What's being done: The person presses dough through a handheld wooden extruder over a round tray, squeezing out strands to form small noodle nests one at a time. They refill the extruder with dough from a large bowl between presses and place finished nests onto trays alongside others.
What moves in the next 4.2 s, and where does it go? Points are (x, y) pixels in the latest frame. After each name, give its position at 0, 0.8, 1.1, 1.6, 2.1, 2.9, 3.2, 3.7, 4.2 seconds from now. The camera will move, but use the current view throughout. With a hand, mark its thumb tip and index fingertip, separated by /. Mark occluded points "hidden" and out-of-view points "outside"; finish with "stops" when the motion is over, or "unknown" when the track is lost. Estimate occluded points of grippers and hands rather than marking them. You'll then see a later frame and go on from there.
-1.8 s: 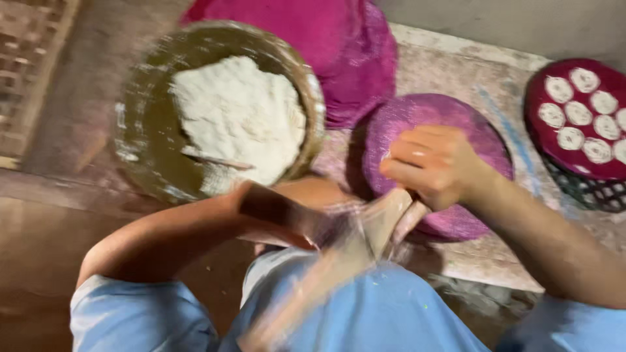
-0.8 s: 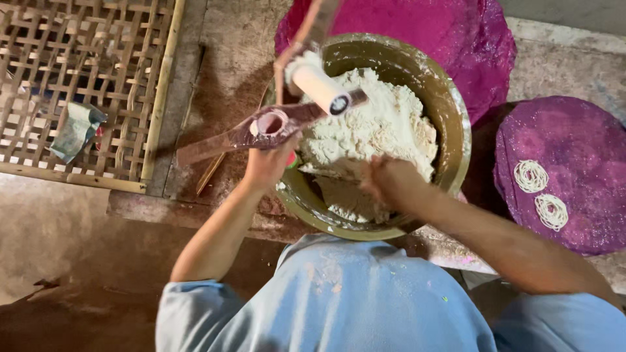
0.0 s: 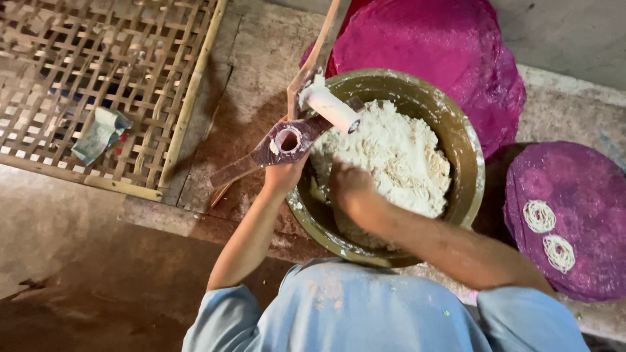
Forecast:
wooden dough extruder: (296, 122) (360, 161) (355, 160) (349, 116) (364, 144) (360, 162) (343, 127) (405, 170) (612, 322)
dough scraping knife: hidden (435, 183) (398, 185) (404, 193) (420, 186) (395, 183) (387, 173) (375, 201) (366, 224)
left hand: (310, 144)/(302, 124) (359, 190)/(359, 144) (343, 171)/(348, 154) (347, 147)/(339, 100) (346, 146)/(349, 116) (365, 174)/(361, 137) (337, 153)/(337, 122) (383, 213)/(389, 192) (592, 330)/(607, 309)
right hand: (344, 187)/(341, 171) (442, 188)/(437, 173) (432, 207)/(414, 185) (408, 208)/(406, 181) (429, 197)/(425, 192) (418, 203)/(407, 191) (390, 187)/(385, 162) (479, 199)/(474, 145) outside

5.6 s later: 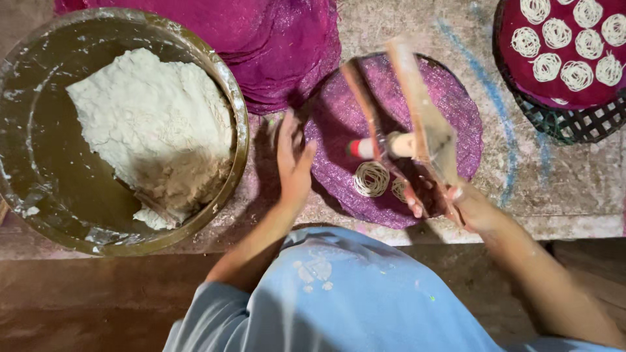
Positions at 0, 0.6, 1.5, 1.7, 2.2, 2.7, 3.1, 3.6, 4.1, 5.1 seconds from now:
wooden dough extruder: (411, 145) (374, 119) (379, 104) (380, 110) (402, 95) (372, 70) (372, 66) (382, 64) (403, 54) (418, 42)
left hand: (314, 140)/(290, 112) (290, 62)/(310, 56) (301, 41)/(325, 43) (326, 77)/(352, 99) (326, 115)/(329, 105) (282, 2)/(307, 15) outside/(310, 13) (307, 3)/(342, 8) (342, 78)/(334, 55) outside
right hand: (456, 192)/(408, 179) (412, 147)/(406, 178) (415, 135)/(419, 157) (417, 139)/(420, 159) (442, 129)/(425, 144) (406, 96)/(409, 125) (408, 87)/(415, 117) (419, 84)/(426, 110) (431, 83)/(429, 102) (452, 58)/(446, 80)

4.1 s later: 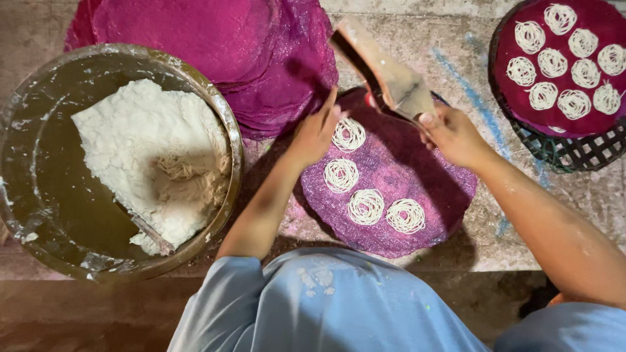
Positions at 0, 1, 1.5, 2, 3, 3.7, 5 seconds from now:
wooden dough extruder: (396, 86) (410, 77) (417, 73) (441, 61) (453, 89) (471, 103) (568, 182)
left hand: (337, 108)/(330, 84) (338, 6)/(355, 27) (344, 17)/(369, 22) (380, 88)/(374, 77) (407, 18)/(404, 38) (421, 88)/(431, 114) (434, 114)/(429, 114)
right hand: (423, 115)/(423, 132) (443, 93)/(439, 112) (454, 93)/(452, 114) (469, 93)/(462, 117) (490, 102)/(486, 124) (510, 125)/(494, 142) (572, 233)/(523, 227)

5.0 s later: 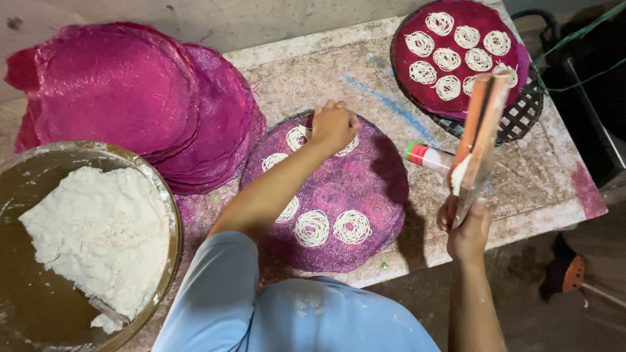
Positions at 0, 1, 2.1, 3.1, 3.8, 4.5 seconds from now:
wooden dough extruder: (469, 156) outside outside (2, 249) (14, 216) (10, 214)
dough scraping knife: (106, 310) hidden (76, 300) (40, 274) (21, 309) (50, 322)
left hand: (355, 128)/(352, 130) outside (6, 275)/outside (11, 261)/outside (17, 233)/outside (25, 226)/outside
right hand: (486, 201)/(453, 208) outside (132, 299)/(127, 289) (91, 293)/(83, 270) (68, 316)/(58, 290) (86, 330)/(92, 325)

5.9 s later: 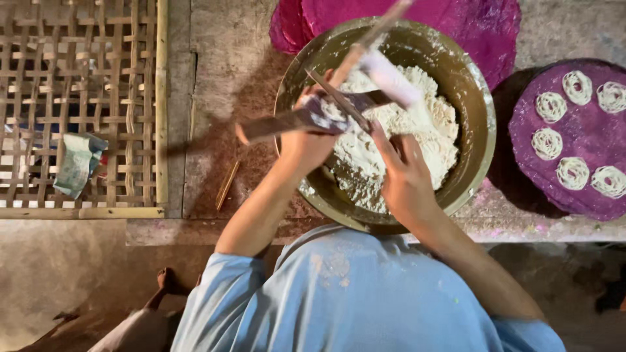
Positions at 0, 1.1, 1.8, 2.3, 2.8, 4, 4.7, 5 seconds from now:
wooden dough extruder: (337, 100) (329, 91) (348, 68) (333, 55) (356, 121) (599, 223) outside outside
dough scraping knife: (350, 110) (465, 79) (425, 103) (388, 107) (380, 138) (375, 193) stops
left hand: (341, 119)/(341, 80) (318, 132)/(324, 115) (351, 122)/(354, 106) (347, 101)/(345, 90) (367, 132)/(389, 97) (571, 197)/(585, 199) outside (599, 35)/(620, 49)
right hand: (395, 166)/(378, 129) (500, 109)/(496, 83) (440, 121)/(438, 100) (404, 135)/(401, 115) (407, 162)/(386, 134) outside outside outside

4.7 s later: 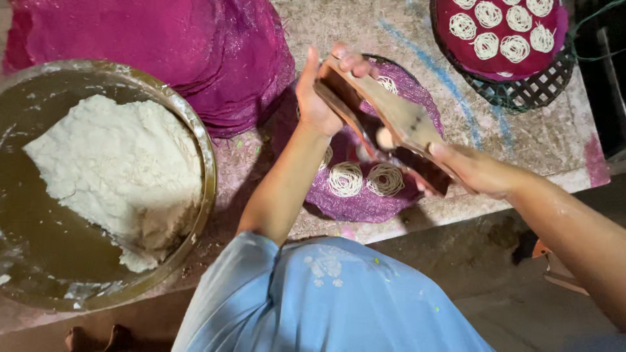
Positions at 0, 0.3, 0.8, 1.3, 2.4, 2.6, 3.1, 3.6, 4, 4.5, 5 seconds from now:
wooden dough extruder: (393, 122) (374, 113) (380, 107) (392, 96) (411, 128) (419, 110) (424, 106) (439, 97) (435, 113) (437, 87) (451, 74)
left hand: (306, 48)/(337, 59) (293, 44)/(316, 56) (297, 44)/(320, 54) (336, 77)/(358, 105) (345, 51)/(362, 74) (347, 40)/(365, 62) (356, 46)/(381, 57) (379, 109)/(377, 99) (379, 40)/(405, 48) (376, 19)/(391, 43) (389, 14)/(407, 30)
right hand: (433, 150)/(420, 181) (405, 135)/(407, 165) (413, 127)/(422, 161) (419, 117)/(423, 141) (442, 143)/(446, 176) (448, 131)/(450, 158) (455, 126)/(453, 145) (465, 130)/(463, 150) (473, 129)/(461, 165) (469, 99)/(469, 126) (483, 89)/(482, 111)

